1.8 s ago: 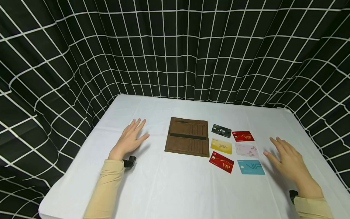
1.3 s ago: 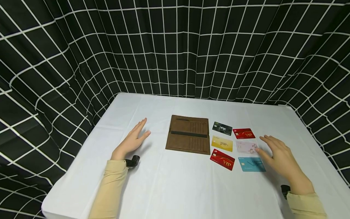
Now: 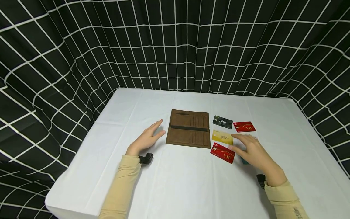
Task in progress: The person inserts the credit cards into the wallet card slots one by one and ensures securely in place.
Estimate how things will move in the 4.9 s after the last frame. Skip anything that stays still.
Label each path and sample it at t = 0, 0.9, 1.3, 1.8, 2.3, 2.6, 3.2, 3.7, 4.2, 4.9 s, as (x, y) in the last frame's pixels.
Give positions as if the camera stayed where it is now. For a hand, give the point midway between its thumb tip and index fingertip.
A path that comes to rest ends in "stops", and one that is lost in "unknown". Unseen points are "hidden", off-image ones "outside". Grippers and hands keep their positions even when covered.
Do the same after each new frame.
red VIP card: (223, 153) (223, 153) (223, 153) (223, 153) (223, 153) (223, 153) (222, 153) (223, 153) (222, 143) (207, 137)
left hand: (167, 125) (172, 129) (173, 131) (173, 133) unknown
right hand: (234, 142) (229, 149) (230, 153) (232, 157) (232, 157) (232, 157) (231, 156) (233, 151) (234, 142) (218, 136)

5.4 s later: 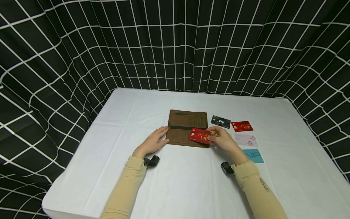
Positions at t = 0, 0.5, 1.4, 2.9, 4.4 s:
red VIP card: (201, 136) (199, 138) (196, 138) (193, 137) (190, 138)
right hand: (211, 134) (209, 135) (204, 134) (201, 133) (199, 138)

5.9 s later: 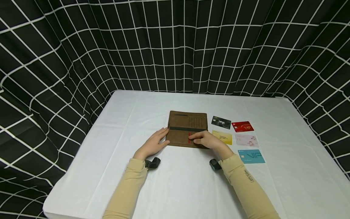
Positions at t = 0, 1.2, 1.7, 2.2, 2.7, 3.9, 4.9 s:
right hand: (195, 140) (196, 139) (206, 134) (225, 133) (231, 135) (231, 138) (232, 139)

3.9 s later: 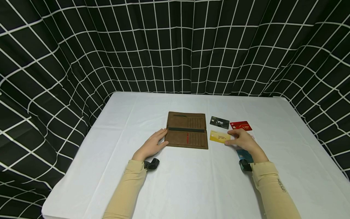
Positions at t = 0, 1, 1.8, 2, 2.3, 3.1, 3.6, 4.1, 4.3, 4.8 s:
yellow VIP card: (220, 137) (220, 138) (220, 137) (220, 138) (221, 138) (216, 130) (206, 133) (201, 135) stops
right hand: (229, 138) (230, 139) (231, 138) (231, 138) (232, 135) (227, 129) (216, 132) (212, 133) stops

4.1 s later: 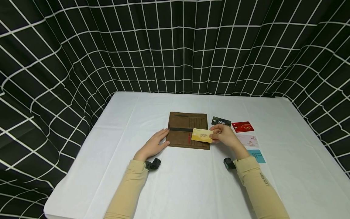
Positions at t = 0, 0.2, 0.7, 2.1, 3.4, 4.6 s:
yellow VIP card: (202, 136) (202, 136) (203, 138) (201, 140) (200, 139) (196, 138)
right hand: (214, 133) (214, 134) (215, 136) (212, 139) (208, 135) (200, 135)

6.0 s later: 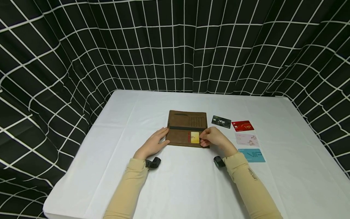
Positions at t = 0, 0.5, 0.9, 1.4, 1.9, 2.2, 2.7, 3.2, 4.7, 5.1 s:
right hand: (204, 138) (203, 138) (203, 138) (200, 138) (199, 138) (199, 139) (199, 139) (200, 138) (226, 122) (229, 118)

